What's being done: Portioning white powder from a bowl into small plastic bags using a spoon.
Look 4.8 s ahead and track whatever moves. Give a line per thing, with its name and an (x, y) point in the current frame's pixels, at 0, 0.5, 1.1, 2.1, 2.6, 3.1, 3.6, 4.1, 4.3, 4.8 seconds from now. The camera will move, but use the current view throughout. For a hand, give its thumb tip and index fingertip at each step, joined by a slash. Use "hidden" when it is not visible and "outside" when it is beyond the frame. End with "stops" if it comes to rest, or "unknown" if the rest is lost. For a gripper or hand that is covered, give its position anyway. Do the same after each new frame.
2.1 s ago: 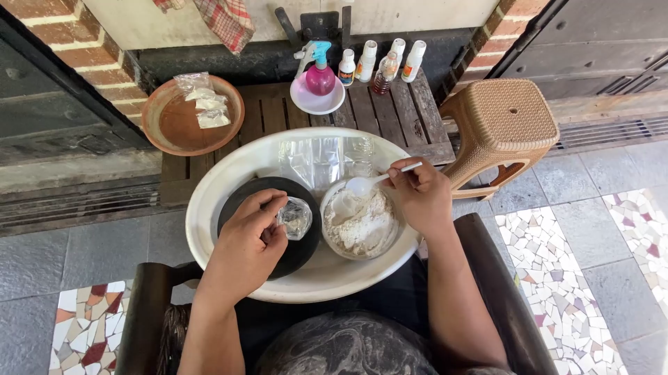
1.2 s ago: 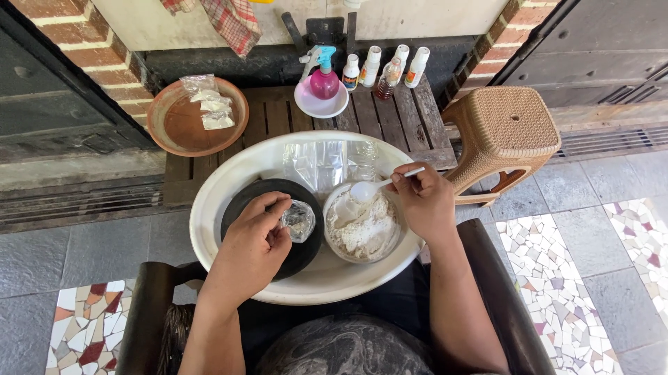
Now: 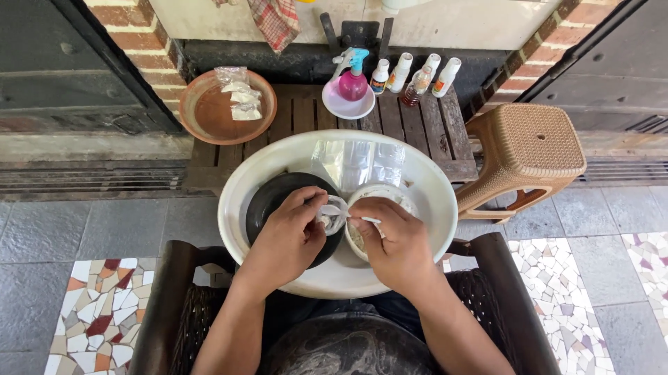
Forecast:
white plastic spoon: (345, 214) (400, 187) (403, 187) (406, 185) (407, 185) (409, 186) (409, 193) (357, 221) (393, 203) (398, 189)
small clear plastic bag: (332, 216) (320, 209) (319, 213) (328, 217) (328, 217) (329, 217) (333, 221) (337, 220) (330, 218) (329, 218)
left hand: (321, 225)/(328, 198) (304, 215)/(315, 198) (305, 220)/(314, 196) (314, 224)/(324, 199) (315, 225)/(324, 199) (314, 225)/(324, 199) (322, 229)/(331, 204) (328, 229)/(334, 202) (319, 226)/(324, 198) (316, 227)/(324, 198)
right hand: (359, 214)/(352, 213) (414, 186)/(410, 183) (421, 183)/(417, 183) (424, 179)/(420, 179) (423, 180)/(420, 180) (427, 181)/(423, 182) (435, 181)/(434, 182) (367, 222)/(362, 218) (415, 201)/(412, 198) (412, 188)/(410, 187)

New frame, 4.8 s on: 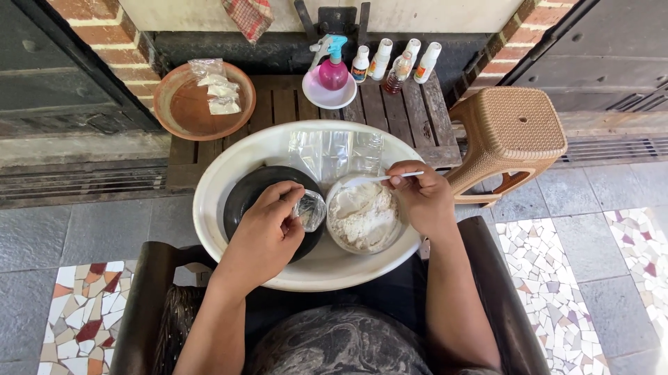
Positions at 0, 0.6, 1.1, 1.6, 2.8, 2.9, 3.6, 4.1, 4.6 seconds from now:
white plastic spoon: (380, 178) (382, 183) (388, 177) (390, 176) (399, 179) (396, 184) (380, 192) (385, 173) (385, 173)
small clear plastic bag: (310, 210) (311, 211) (310, 211) (311, 210) (314, 211) (315, 214) (307, 207) (297, 199) (302, 202)
left hand: (298, 221)/(304, 191) (297, 221)/(304, 192) (296, 220)/(303, 191) (296, 220)/(303, 192) (304, 222)/(311, 193) (306, 223)/(314, 194) (291, 215)/(301, 189) (272, 202)/(292, 179) (277, 208)/(292, 177)
right hand: (394, 177)/(392, 176) (395, 175)/(390, 176) (403, 171)/(400, 170) (405, 170)/(403, 169) (424, 169)/(421, 167) (420, 172)/(417, 172) (395, 188)/(393, 183) (398, 175)/(425, 150) (329, 206)/(322, 206)

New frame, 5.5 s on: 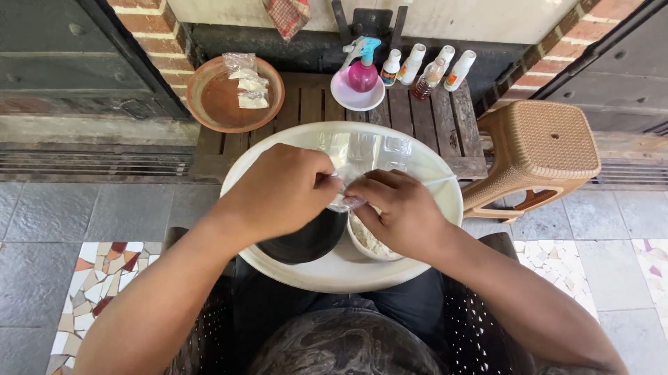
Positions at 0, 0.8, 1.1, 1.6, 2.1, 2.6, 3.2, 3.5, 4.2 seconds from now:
white plastic spoon: (426, 183) (426, 183) (426, 183) (426, 183) (406, 185) (400, 184) (390, 187) (393, 186) (396, 182)
small clear plastic bag: (340, 194) (323, 212) (321, 216) (324, 219) (323, 216) (325, 215) (328, 218) (330, 219) (331, 213)
left hand: (329, 178)/(309, 199) (310, 207)/(307, 207) (301, 211)/(300, 214) (312, 213)/(320, 206) (309, 212)/(319, 201) (311, 218)/(323, 204) (313, 223)/(325, 203) (316, 226)/(328, 202) (319, 224)/(327, 197)
right hand: (354, 193)/(349, 197) (335, 232)/(333, 217) (340, 224)/(330, 216) (338, 226)/(320, 234) (415, 192)/(420, 189) (422, 181)/(422, 193) (407, 179)/(413, 196) (409, 177)/(416, 194) (413, 174)/(421, 192)

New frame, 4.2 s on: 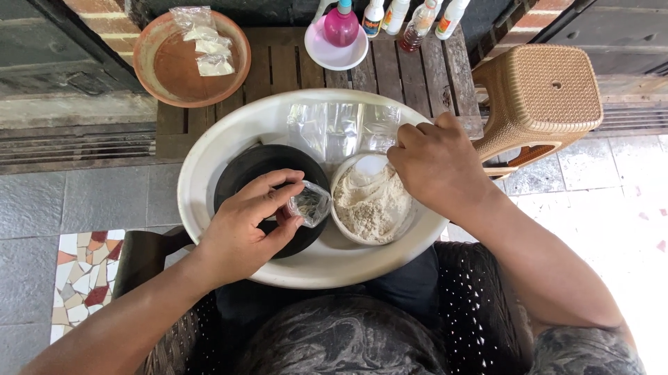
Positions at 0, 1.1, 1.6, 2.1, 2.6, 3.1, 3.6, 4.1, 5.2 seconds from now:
white plastic spoon: (384, 162) (397, 171) (334, 200) (362, 181) (374, 183) (381, 165) (377, 162) (376, 165) (378, 178)
small clear plastic bag: (310, 204) (312, 207) (314, 215) (300, 201) (297, 200) (297, 196) (296, 190) stops
left hand: (297, 218)/(304, 186) (301, 220)/(311, 187) (303, 219)/(313, 189) (284, 212)/(295, 193) (286, 206)/(295, 179) (287, 211)/(295, 186) (289, 209)/(294, 199) stops
right hand: (404, 148)/(413, 168) (410, 172)/(403, 165) (353, 191)/(352, 193) (386, 186)/(382, 185) (386, 162)/(399, 178) (397, 152)/(406, 167) (389, 162)/(402, 172) (388, 159)/(390, 168) (380, 168)/(385, 176)

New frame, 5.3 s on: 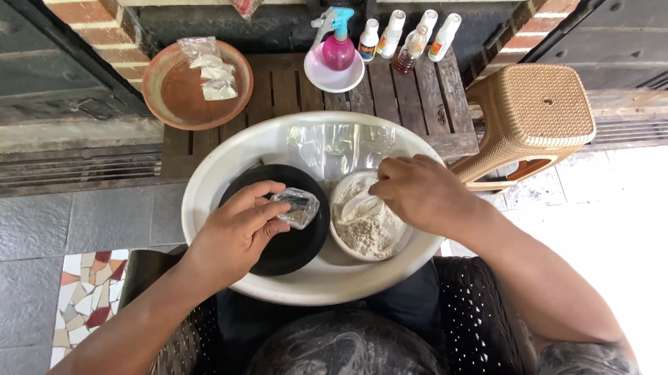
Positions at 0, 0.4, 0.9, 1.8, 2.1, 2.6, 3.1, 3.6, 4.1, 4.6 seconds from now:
white plastic spoon: (368, 198) (385, 182) (385, 192) (383, 184) stops
right hand: (379, 192)/(387, 203) (399, 184)/(403, 188) (398, 187)/(401, 194) (401, 181)/(406, 187) stops

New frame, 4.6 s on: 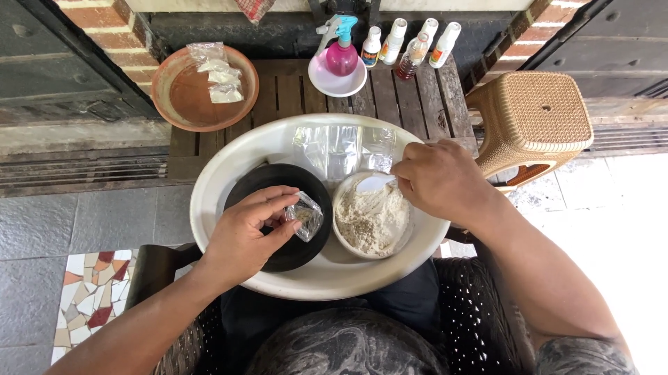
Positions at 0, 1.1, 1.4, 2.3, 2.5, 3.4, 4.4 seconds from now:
white plastic spoon: (387, 179) (394, 177) (391, 178) (393, 176) (394, 175) (393, 176) (358, 203)
right hand: (402, 175)/(407, 183) (406, 171)/(413, 180) (400, 177)/(406, 184) (405, 172)/(414, 183) (405, 171)/(412, 180) (403, 174)/(409, 182) (367, 194)/(361, 198)

